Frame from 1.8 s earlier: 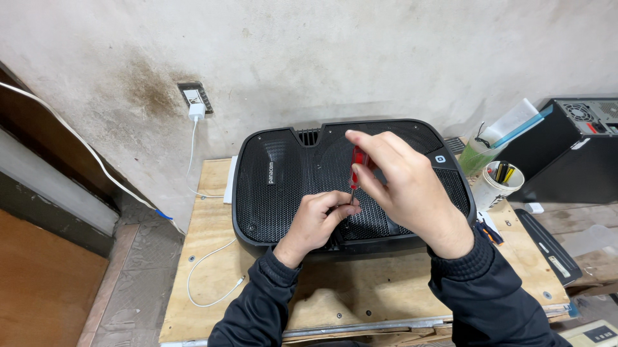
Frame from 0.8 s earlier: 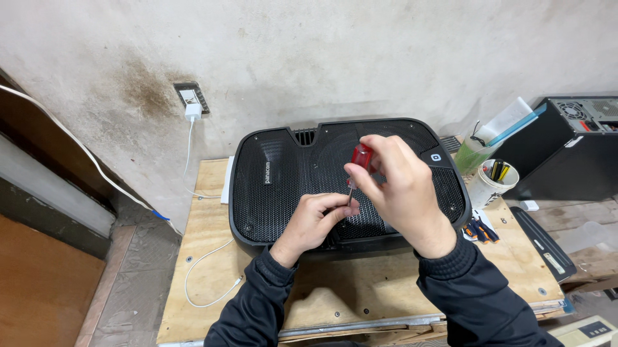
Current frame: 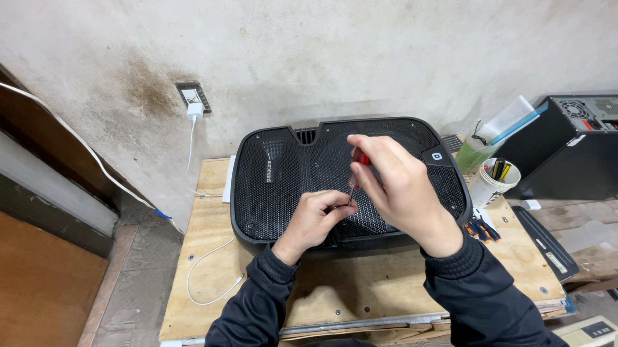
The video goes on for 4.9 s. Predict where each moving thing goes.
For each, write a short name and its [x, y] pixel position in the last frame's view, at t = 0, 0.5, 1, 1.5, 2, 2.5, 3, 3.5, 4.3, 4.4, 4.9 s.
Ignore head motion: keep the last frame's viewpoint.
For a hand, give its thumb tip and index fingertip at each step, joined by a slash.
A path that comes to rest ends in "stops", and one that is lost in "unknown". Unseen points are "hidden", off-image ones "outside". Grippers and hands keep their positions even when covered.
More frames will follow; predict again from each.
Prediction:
right hand: [354, 161]/[349, 138] [350, 167]/[361, 141] [362, 170]/[351, 154] [354, 170]/[351, 141] [357, 172]/[349, 139] [352, 170]/[358, 140] [347, 172]/[357, 141] [353, 167]/[347, 141] [359, 163]/[350, 141] [361, 164]/[349, 142] [356, 168]/[363, 147]

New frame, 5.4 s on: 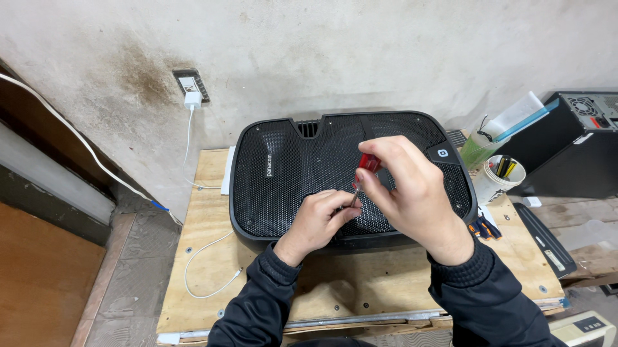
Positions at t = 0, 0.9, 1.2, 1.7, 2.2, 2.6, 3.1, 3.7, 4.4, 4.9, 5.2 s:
right hand: [361, 166]/[362, 143] [361, 167]/[357, 141] [360, 169]/[358, 138] [360, 163]/[358, 140] [350, 167]/[353, 135] [357, 174]/[364, 136] [350, 173]/[365, 147] [352, 178]/[351, 147] [357, 167]/[359, 130] [358, 158]/[367, 132] [359, 163]/[361, 126]

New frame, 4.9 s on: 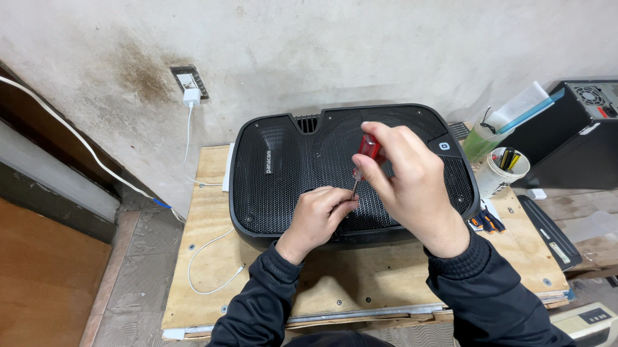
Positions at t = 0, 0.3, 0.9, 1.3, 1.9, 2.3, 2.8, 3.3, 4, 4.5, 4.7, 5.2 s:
right hand: [358, 153]/[366, 127] [359, 158]/[360, 121] [358, 158]/[356, 132] [349, 172]/[351, 141] [359, 160]/[350, 132] [353, 167]/[357, 133] [358, 166]/[347, 134] [354, 164]/[350, 136] [351, 171]/[357, 137] [357, 163]/[351, 131] [351, 164]/[352, 128] [355, 161]/[347, 128]

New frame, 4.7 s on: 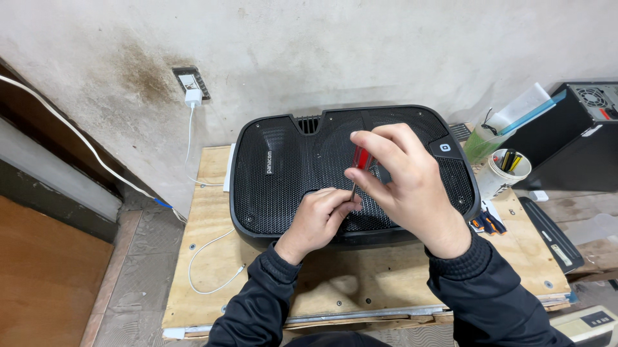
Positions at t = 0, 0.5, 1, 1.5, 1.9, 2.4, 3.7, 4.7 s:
right hand: [352, 165]/[352, 130] [356, 162]/[347, 130] [355, 158]/[361, 129] [358, 161]/[360, 133] [359, 157]/[356, 131] [356, 161]/[360, 132] [356, 160]/[358, 139] [359, 156]/[366, 128]

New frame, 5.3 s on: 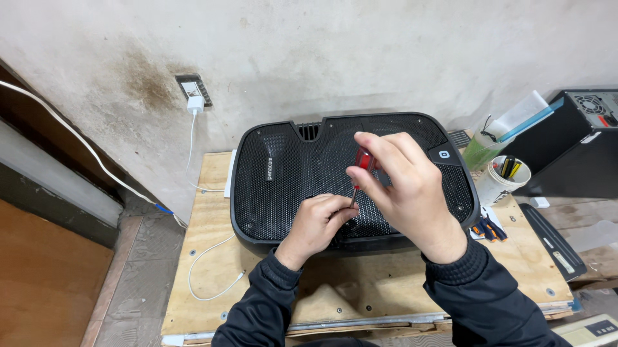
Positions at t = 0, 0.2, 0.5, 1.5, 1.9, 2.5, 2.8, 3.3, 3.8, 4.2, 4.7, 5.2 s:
right hand: [352, 165]/[357, 130] [354, 163]/[356, 129] [354, 167]/[348, 134] [350, 170]/[363, 144] [354, 160]/[359, 136] [357, 163]/[360, 128] [354, 164]/[354, 134] [359, 164]/[351, 134] [347, 170]/[351, 133] [348, 169]/[349, 132] [356, 172]/[362, 120] [357, 172]/[358, 139]

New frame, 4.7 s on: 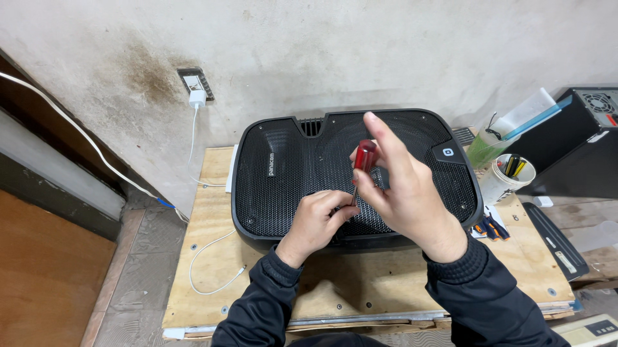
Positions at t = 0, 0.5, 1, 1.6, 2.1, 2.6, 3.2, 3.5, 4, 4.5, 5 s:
right hand: [359, 168]/[365, 116] [360, 168]/[361, 135] [360, 164]/[362, 139] [361, 163]/[358, 134] [356, 166]/[357, 141] [360, 160]/[352, 140] [356, 164]/[356, 141] [358, 161]/[355, 136] [364, 162]/[355, 140] [355, 163]/[356, 139] [363, 166]/[363, 137]

